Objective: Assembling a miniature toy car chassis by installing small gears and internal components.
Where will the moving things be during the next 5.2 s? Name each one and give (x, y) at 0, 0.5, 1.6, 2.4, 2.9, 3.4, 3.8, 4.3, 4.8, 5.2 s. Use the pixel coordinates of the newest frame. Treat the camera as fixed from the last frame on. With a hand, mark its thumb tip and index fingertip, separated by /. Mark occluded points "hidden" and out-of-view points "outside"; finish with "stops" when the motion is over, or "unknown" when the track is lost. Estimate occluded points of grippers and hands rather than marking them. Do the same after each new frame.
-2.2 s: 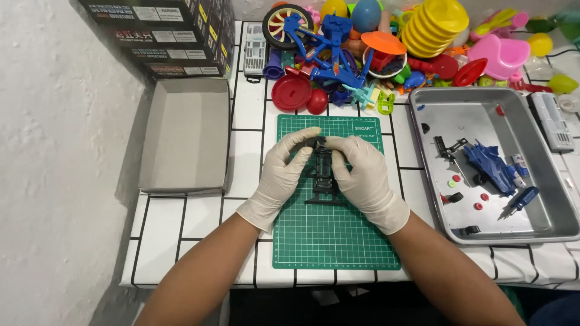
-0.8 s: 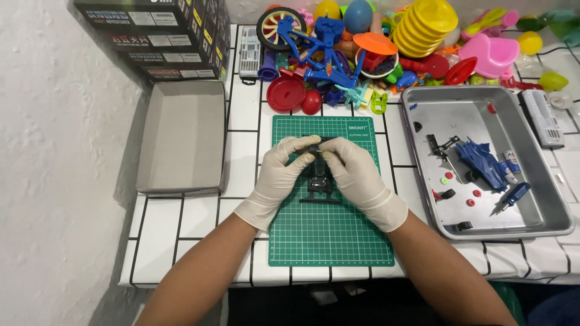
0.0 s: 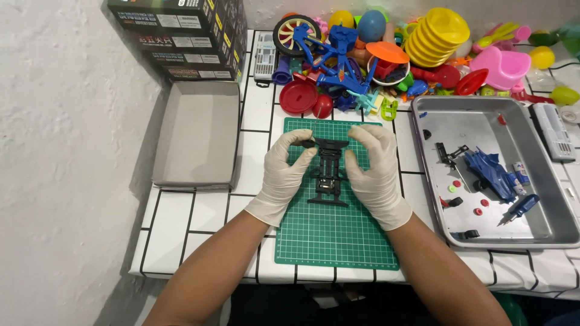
black wheel on metal axle: (308, 143) (326, 160) hidden (306, 165) (349, 227) (407, 179) (383, 173) stops
small black wheel: (455, 202) (455, 202) (455, 202) (455, 202) (455, 202) (455, 202) (455, 202) (458, 202) (460, 202) (464, 194)
left hand: (318, 146)/(310, 135) (333, 165)/(328, 151) (311, 150)/(312, 152) (310, 152)/(310, 152) (342, 209)/(344, 204) (316, 162)/(317, 144) (318, 159)/(315, 142) (315, 159)/(313, 142) (315, 159)/(317, 151) (314, 161)/(316, 154)
right hand: (350, 145)/(350, 128) (324, 162)/(326, 153) (335, 155)/(332, 133) (394, 141)/(395, 117) (338, 234)/(346, 212) (397, 182)/(403, 169) (373, 175)/(382, 169) (426, 172)/(427, 161) (465, 210)/(448, 195) (468, 200)/(461, 185)

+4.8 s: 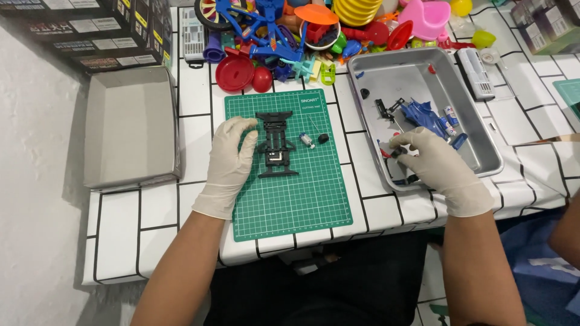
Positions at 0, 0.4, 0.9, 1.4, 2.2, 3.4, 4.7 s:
small black wheel: (399, 151) (397, 142) (320, 161) stops
black wheel on metal axle: (416, 135) (416, 135) (416, 135) hidden hidden (266, 130) (246, 127)
left hand: (253, 132)/(257, 124) (251, 134)/(256, 128) (254, 134)/(256, 129) (260, 136)/(260, 130) (258, 137)/(261, 136) (267, 141)/(253, 117) (250, 131)/(240, 124)
right hand: (402, 157)/(387, 147) (402, 147)/(395, 134) (321, 161)/(316, 148) (402, 130)/(397, 124) (406, 126)/(401, 126) (258, 116)/(252, 118) (266, 124)/(254, 121)

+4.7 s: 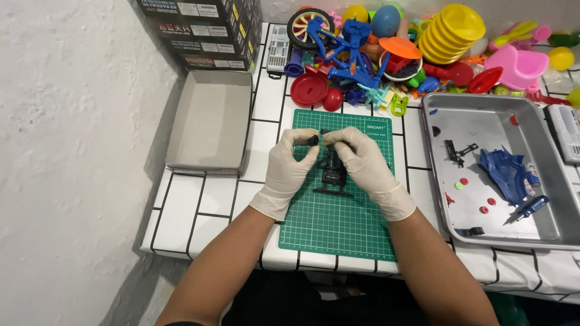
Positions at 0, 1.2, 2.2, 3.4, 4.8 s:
black wheel on metal axle: (313, 140) (317, 141) (319, 145) hidden (417, 138)
left hand: (320, 145)/(313, 136) (323, 146)/(321, 128) (322, 150)/(322, 134) (335, 162)/(332, 136) (319, 156)/(308, 110)
right hand: (335, 142)/(324, 136) (332, 148)/(326, 143) (336, 153)/(330, 150) (355, 157)/(355, 148) (489, 201)/(516, 214)

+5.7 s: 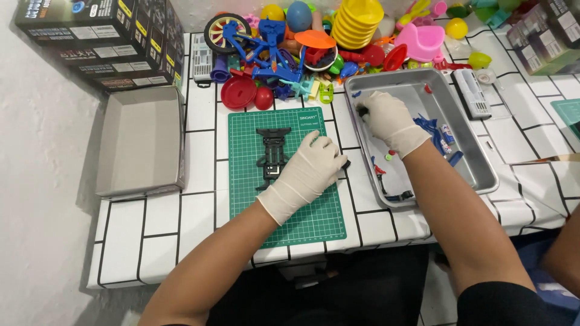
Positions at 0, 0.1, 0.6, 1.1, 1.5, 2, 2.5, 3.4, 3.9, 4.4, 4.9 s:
black wheel on metal axle: (346, 164) (349, 159) (330, 142) (306, 120) (229, 132) (225, 135) (231, 136) (233, 134) (228, 141) (215, 148) (189, 127)
small black wheel: (362, 110) (368, 108) (387, 114) (366, 109) (285, 123) (286, 130) (292, 130) (314, 119) (306, 125) stops
left hand: (336, 175)/(340, 162) (339, 170)/(341, 161) (350, 153)/(351, 153) (314, 121)/(322, 107) (244, 132)/(243, 118) (242, 131)/(243, 121) (249, 133)/(250, 122) (244, 135)/(248, 123) (243, 136)/(245, 124) (228, 133)/(233, 135) (198, 110)/(197, 111)
right hand: (365, 115)/(356, 107) (369, 115)/(364, 105) (377, 128)/(381, 107) (362, 121)/(365, 96) (284, 135)/(282, 114) (289, 131)/(281, 118) (292, 132)/(287, 115) (314, 122)/(313, 108) (311, 125)/(309, 113) (318, 134)/(305, 135) (318, 134)/(309, 138)

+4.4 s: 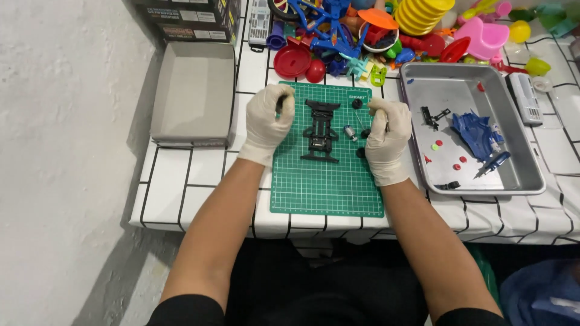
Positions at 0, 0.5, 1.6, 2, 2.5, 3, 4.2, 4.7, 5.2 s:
black wheel on metal axle: (281, 102) (256, 78) (347, 80) (355, 77) (361, 72) (364, 73) (356, 75) (337, 103) (331, 106)
left hand: (290, 92)/(293, 95) (262, 66)/(261, 67) (319, 83)/(323, 68) (316, 110)/(326, 89) (303, 110)/(317, 87) (304, 138)/(317, 116) (313, 144)/(318, 106) (305, 142)/(332, 125) (308, 116)/(317, 108)
right hand: (381, 106)/(367, 106) (380, 107)/(369, 110) (338, 83)/(347, 71) (347, 81)/(356, 70) (356, 77)/(365, 62) (359, 76)/(367, 61) (350, 83)/(356, 66) (334, 105)/(335, 97) (354, 128)/(364, 130)

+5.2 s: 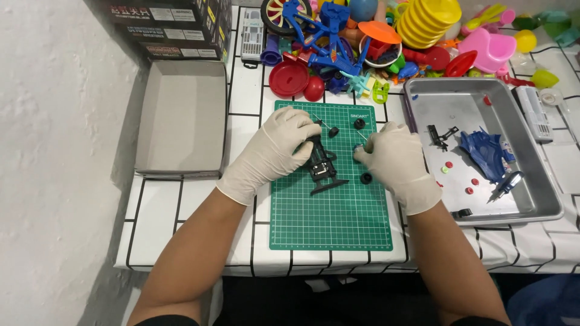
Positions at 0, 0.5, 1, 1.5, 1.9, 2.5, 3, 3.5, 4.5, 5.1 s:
small silver and blue motor: (359, 149) (321, 132) (320, 134) (326, 139) (326, 140) (328, 142) (329, 141) (330, 140) (321, 158) (318, 161)
left hand: (309, 144)/(318, 134) (322, 135)/(319, 125) (322, 139)/(319, 128) (324, 141)/(323, 132) (328, 145)/(328, 134) (329, 146)/(332, 131) (327, 144)/(332, 129) (322, 141)/(332, 123) (306, 168)/(314, 112) (309, 169)/(317, 118)
right hand: (358, 153)/(370, 155) (326, 141)/(327, 124) (318, 149)/(322, 125) (327, 144)/(325, 137) (327, 148)/(327, 137) (328, 151)/(328, 132) (331, 147)/(325, 136) (332, 145)/(327, 134) (324, 166)/(317, 152) (323, 169)/(317, 158)

